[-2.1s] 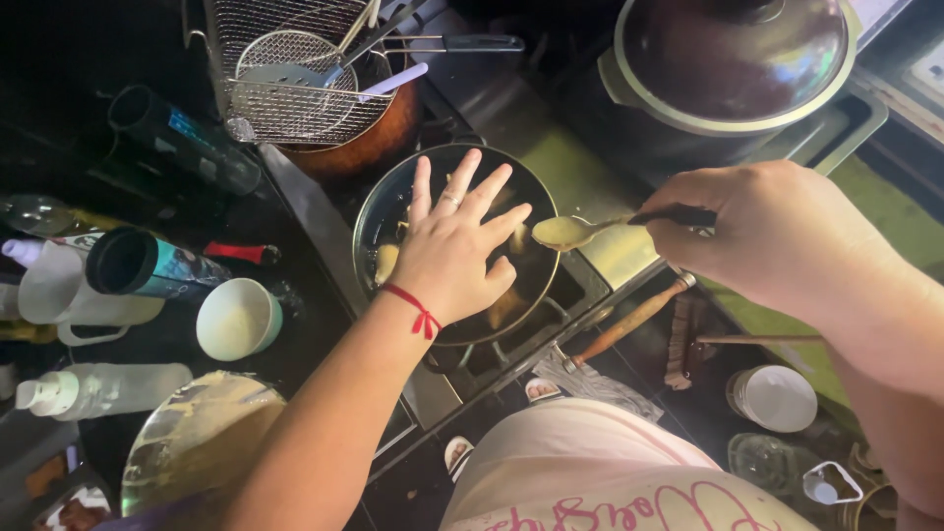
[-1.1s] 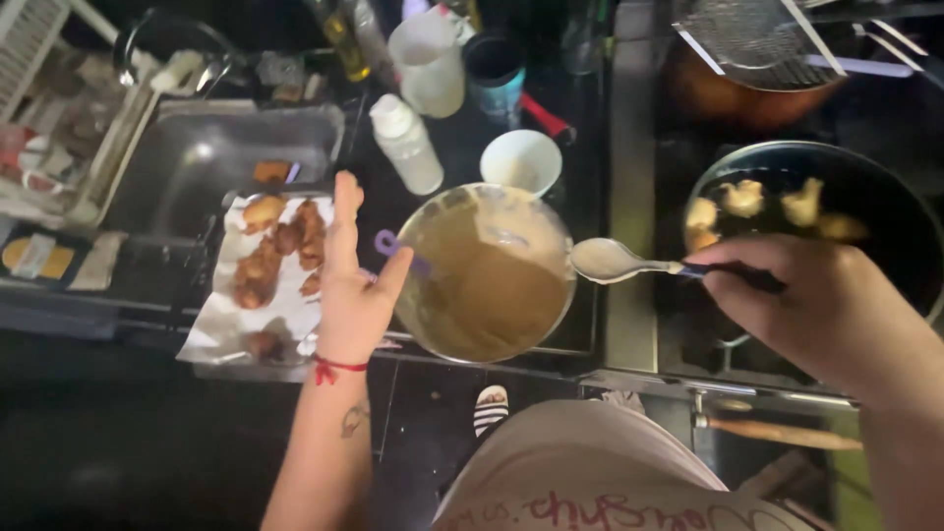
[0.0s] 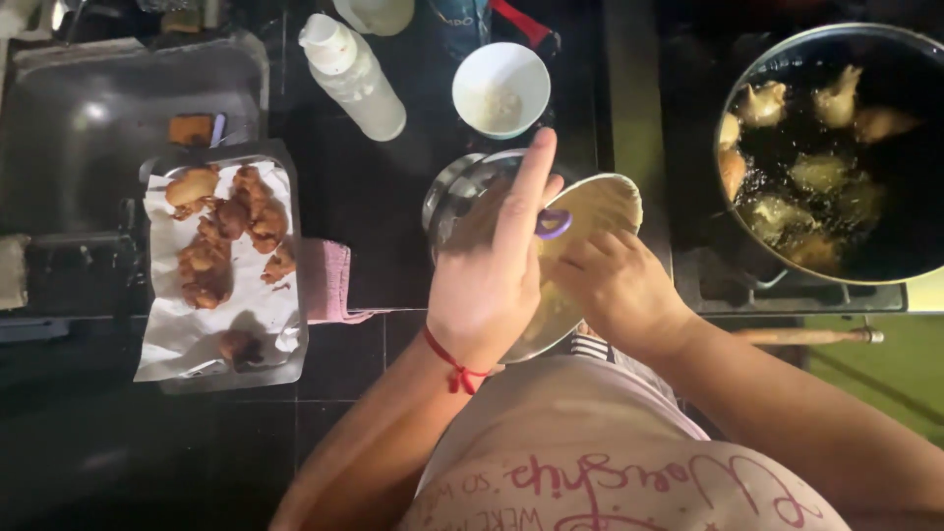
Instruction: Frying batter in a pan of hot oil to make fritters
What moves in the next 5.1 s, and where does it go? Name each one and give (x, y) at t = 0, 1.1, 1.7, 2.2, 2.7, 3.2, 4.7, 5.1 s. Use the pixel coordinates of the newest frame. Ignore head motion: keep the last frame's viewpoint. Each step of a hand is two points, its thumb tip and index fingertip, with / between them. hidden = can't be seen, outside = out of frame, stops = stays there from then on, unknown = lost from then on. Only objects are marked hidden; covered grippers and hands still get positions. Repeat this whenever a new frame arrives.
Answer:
metal spoon with dark handle: (552, 267) (568, 322) (571, 305) (569, 271) (671, 191) outside outside outside
steel mixing bowl of batter: (540, 258) (548, 253) (504, 236) (470, 234) stops
left hand: (517, 212)/(540, 146) (518, 209)/(541, 131) (415, 202)/(340, 144) (359, 222)/(290, 181) (491, 165)/(445, 64) (903, 104)/outside (823, 139)/(916, 86) (833, 135)/(921, 86)
right hand: (576, 289)/(554, 272) (592, 335)/(576, 323) (605, 332)/(592, 315) (600, 297)/(589, 271) (725, 225)/(716, 194) outside outside outside

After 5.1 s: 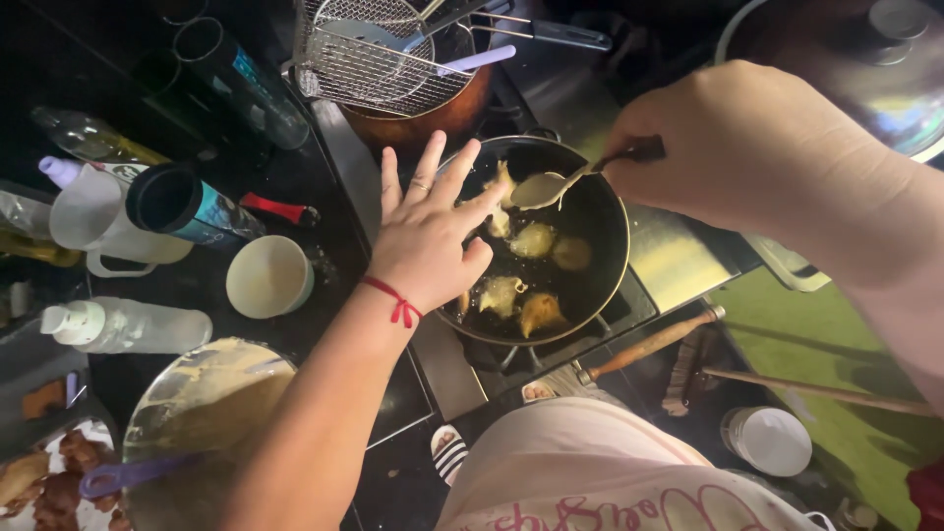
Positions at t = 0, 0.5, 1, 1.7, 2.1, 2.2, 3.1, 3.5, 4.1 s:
metal spoon with dark handle: (578, 174) (449, 247) (263, 426) (309, 424) (346, 437) (332, 443) (360, 459) (387, 440) (379, 471)
steel mixing bowl of batter: (211, 435) (211, 435) (211, 435) (228, 449) (277, 460) (287, 460) (263, 457) (259, 453) (243, 450)
left hand: (474, 242)/(509, 188) (338, 293)/(358, 220) (158, 496)/(130, 465) (143, 489)/(146, 422) (222, 463)/(220, 397) (235, 446)/(243, 395) (252, 431)/(271, 382) (246, 426)/(253, 369) (232, 406)/(221, 364)
right hand: (628, 166)/(619, 177) (495, 246)/(489, 223) (295, 420)/(290, 400) (345, 424)/(319, 409) (376, 443)/(338, 441) (375, 448)/(345, 443) (413, 448)/(371, 457) (412, 438)/(382, 439) (396, 467)/(386, 464)

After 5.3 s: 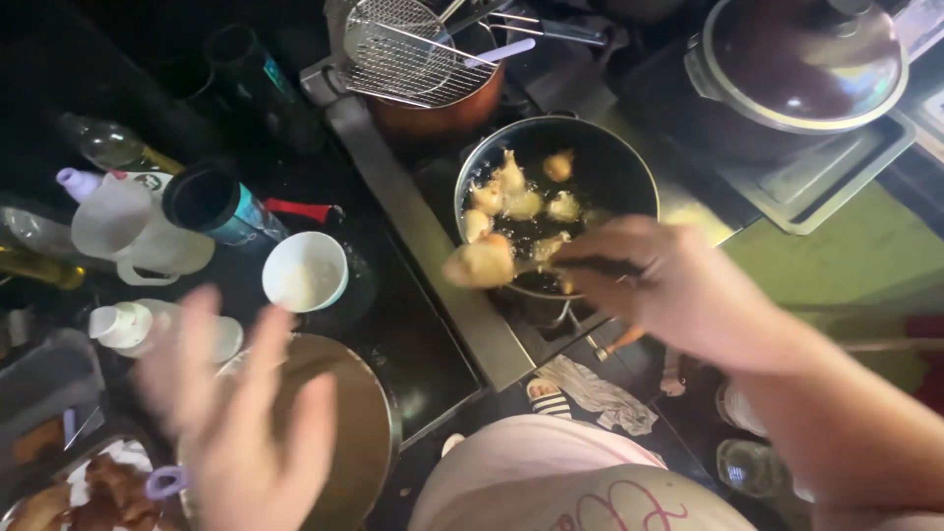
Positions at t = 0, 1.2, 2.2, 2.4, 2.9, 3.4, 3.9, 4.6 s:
metal spoon with dark handle: (534, 265) (681, 131) (708, 137) (706, 142) (643, 160) (374, 368) (334, 420) (340, 427)
left hand: (322, 382)/(283, 317) (607, 197)/(648, 145) (598, 188)/(631, 150) (599, 183)/(635, 145) (561, 195)/(611, 130) (272, 465)/(299, 388) outside/(199, 462) outside/(225, 456)
right hand: (573, 279)/(548, 265) (723, 125)/(697, 135) (754, 129)/(735, 143) (757, 132)/(734, 150) (686, 159)/(670, 153) (424, 349)/(407, 340) (380, 409)/(369, 392) (383, 425)/(372, 404)

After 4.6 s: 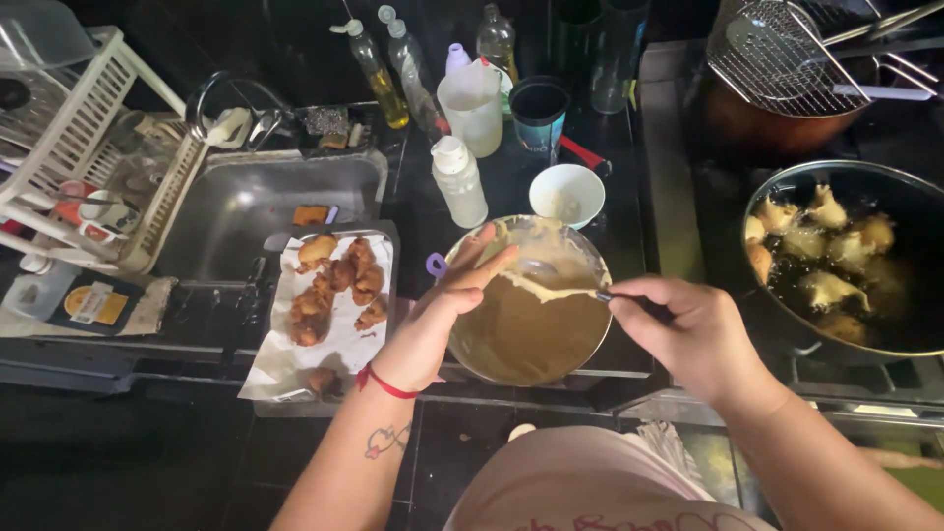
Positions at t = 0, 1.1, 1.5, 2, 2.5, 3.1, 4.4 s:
metal spoon with dark handle: (578, 292) (597, 278) (578, 302) (626, 255) (642, 250) (604, 264) (579, 338)
left hand: (476, 296)/(513, 251) (488, 295)/(519, 261) (489, 288)/(518, 260) (476, 289)/(473, 233) (451, 269)/(413, 234) (495, 257)/(482, 189) (500, 250)/(501, 189)
right hand: (615, 310)/(611, 292) (634, 295)/(629, 279) (616, 316)/(608, 298) (658, 274)/(655, 261) (689, 273)/(674, 250) (649, 282)/(622, 278) (617, 351)/(588, 340)

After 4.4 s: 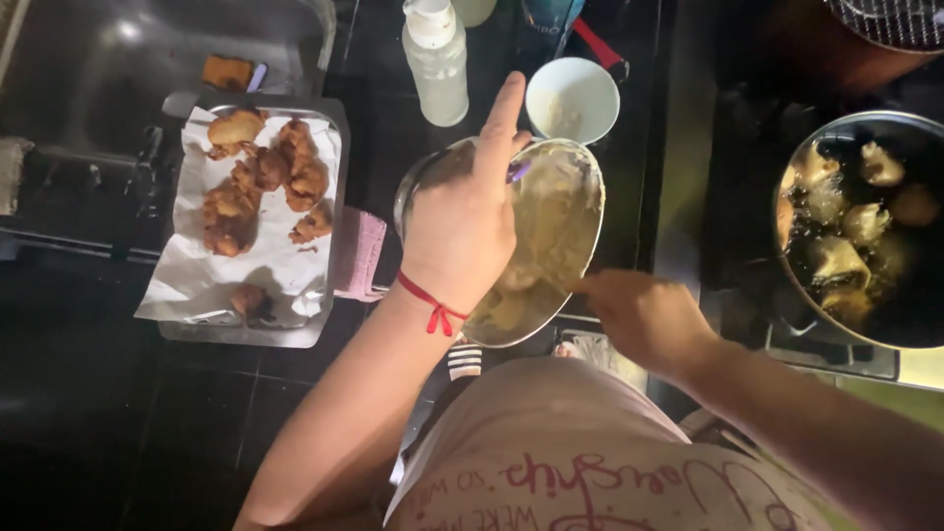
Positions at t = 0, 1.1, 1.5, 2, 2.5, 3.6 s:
metal spoon with dark handle: (561, 282) (545, 310) (548, 308) (550, 308) (547, 321) (549, 304)
left hand: (492, 175)/(515, 89) (493, 189)/(516, 104) (487, 186)/(509, 99) (486, 186)/(506, 98) (475, 185)/(479, 89) (473, 182)/(470, 87)
right hand: (601, 302)/(570, 284) (598, 321)/(562, 310) (619, 319)/(561, 310) (591, 322)/(572, 308) (580, 330)/(558, 324) (582, 318)/(569, 312)

